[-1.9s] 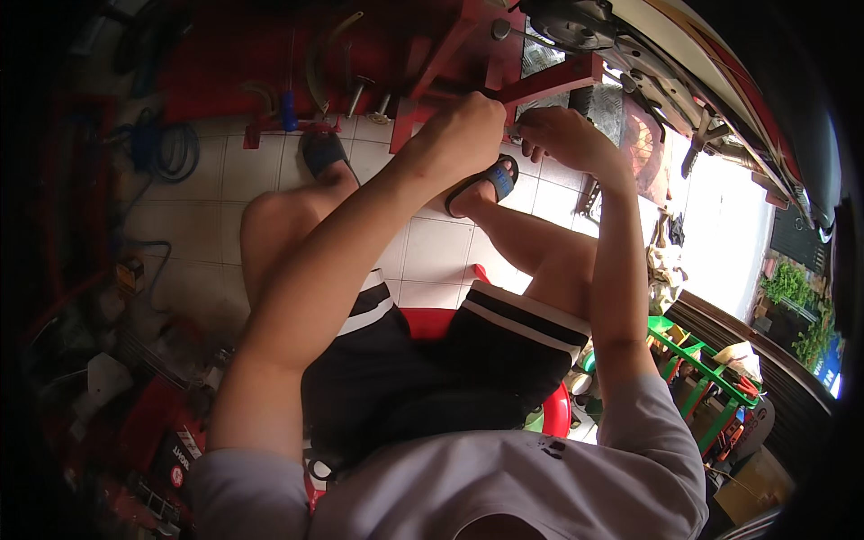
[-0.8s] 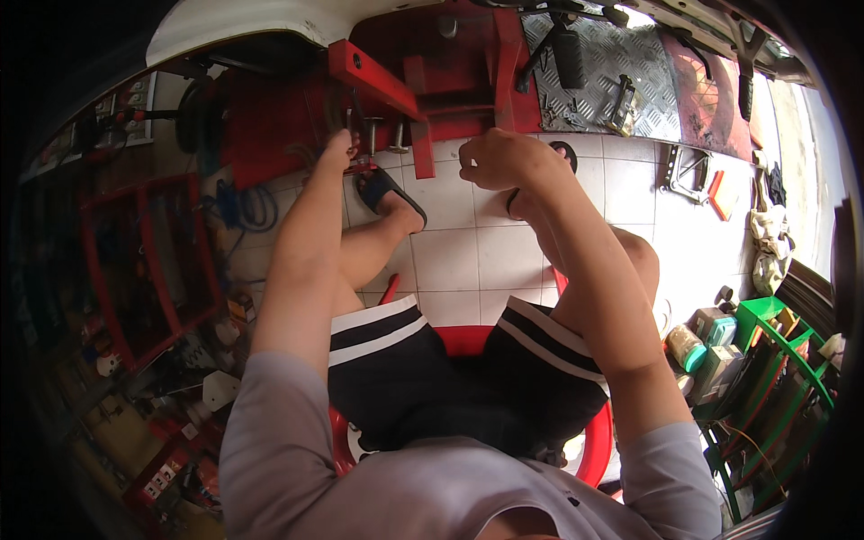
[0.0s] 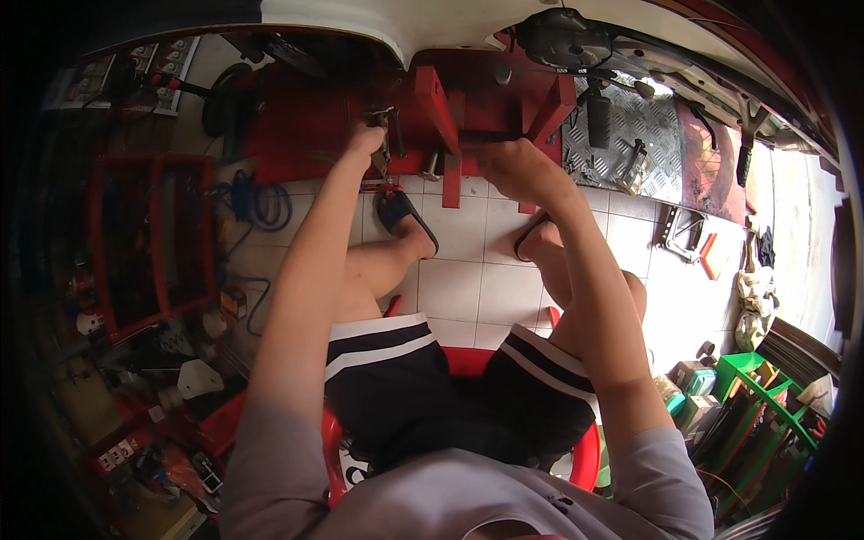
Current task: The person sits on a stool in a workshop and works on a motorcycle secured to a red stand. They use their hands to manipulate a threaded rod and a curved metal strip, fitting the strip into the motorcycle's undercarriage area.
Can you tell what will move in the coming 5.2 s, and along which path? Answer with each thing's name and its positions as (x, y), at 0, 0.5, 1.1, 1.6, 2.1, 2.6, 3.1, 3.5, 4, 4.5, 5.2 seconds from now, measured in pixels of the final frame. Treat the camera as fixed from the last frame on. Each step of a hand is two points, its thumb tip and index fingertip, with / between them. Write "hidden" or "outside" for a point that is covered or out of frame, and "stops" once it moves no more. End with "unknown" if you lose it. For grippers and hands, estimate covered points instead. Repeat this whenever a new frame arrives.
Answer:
threaded rod with disc head: (379, 117) (353, 106) (346, 101) (347, 101) (353, 100) (345, 100) (335, 104) (358, 100) (340, 103) (343, 103) (370, 100)
left hand: (386, 131)/(380, 130) (375, 101)/(375, 96) (395, 101)/(388, 93) (364, 89)/(374, 91) (373, 107)/(379, 82) (373, 105)/(383, 80) (338, 80)/(357, 67) (336, 73)/(358, 71) (308, 76)/(346, 69) (313, 77)/(348, 73) (348, 80)/(374, 83)
right hand: (487, 171)/(487, 169) (442, 101)/(446, 63) (430, 110)/(432, 75) (424, 110)/(433, 86) (421, 107)/(429, 84) (418, 108)/(426, 84) (418, 110)/(427, 85) (418, 110)/(427, 86) (417, 110)/(427, 86) (411, 112)/(423, 87) (422, 100)/(434, 73)

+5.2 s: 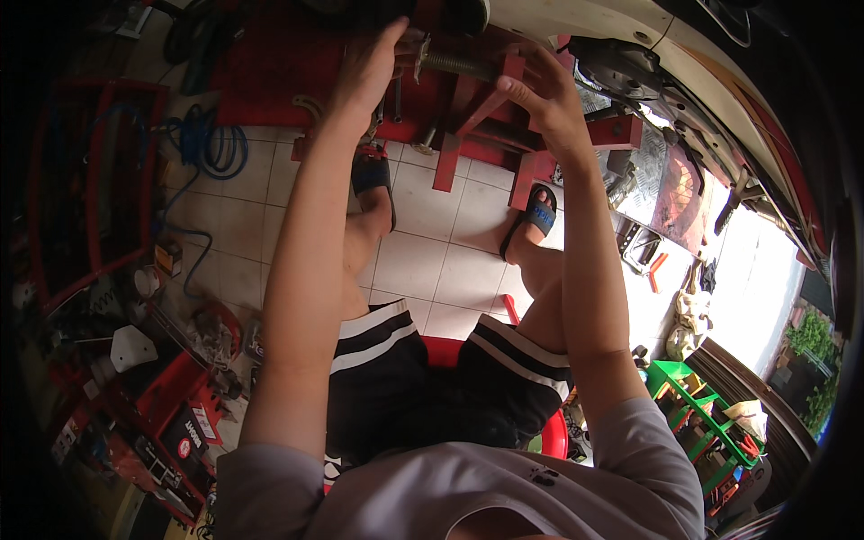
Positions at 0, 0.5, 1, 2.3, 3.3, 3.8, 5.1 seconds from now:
left hand: (395, 24)/(418, 36) (388, 7)/(426, 18) (391, 7)/(428, 25) (419, 28)/(439, 48) outside/(419, 16) (383, 8)/(420, 26) outside
right hand: (492, 80)/(503, 53) (494, 80)/(503, 55) (491, 81)/(514, 63) stops

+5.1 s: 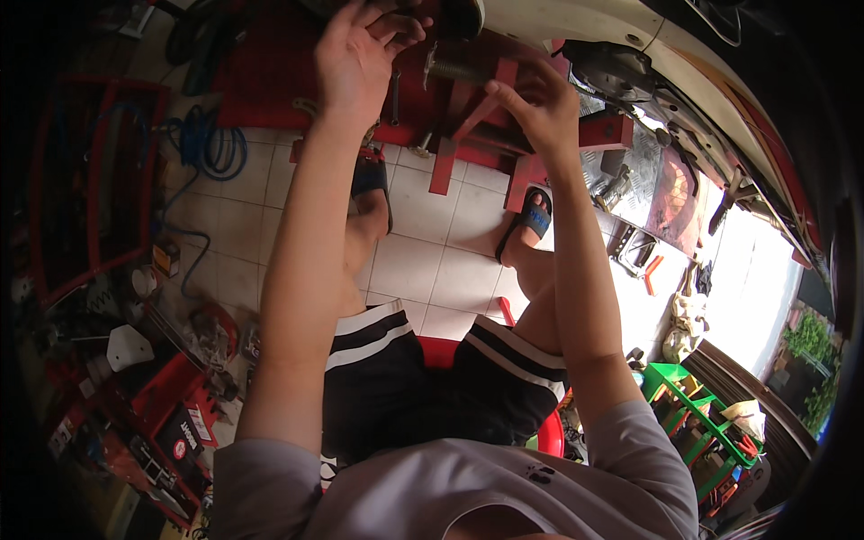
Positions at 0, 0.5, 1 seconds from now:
left hand: (346, 1)/outside (398, 20)/(425, 28) (377, 1)/(419, 6)

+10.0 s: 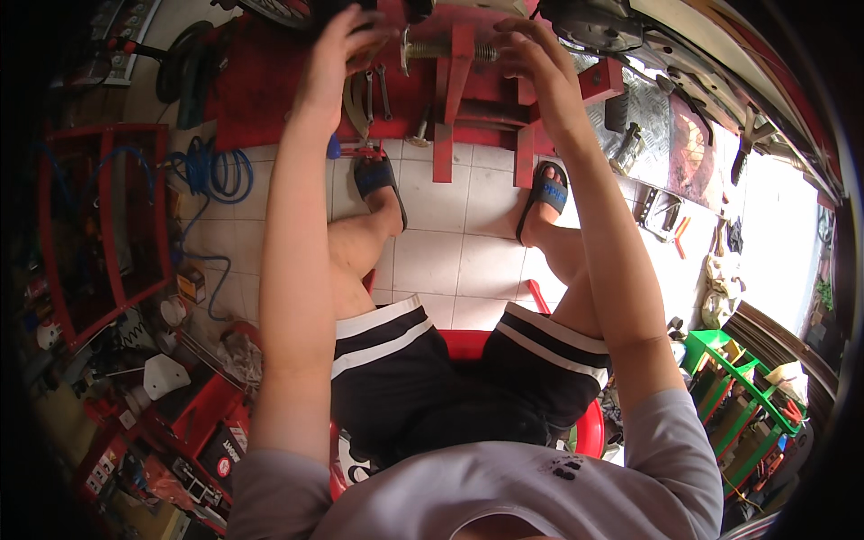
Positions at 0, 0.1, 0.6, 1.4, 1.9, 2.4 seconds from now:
left hand: (344, 12)/(388, 14) (349, 11)/(398, 16) (302, 1)/outside (338, 5)/(392, 3) (361, 12)/(409, 13) (323, 4)/outside
right hand: (516, 39)/(500, 27) (491, 50)/(491, 28) (471, 55)/(477, 24) stops

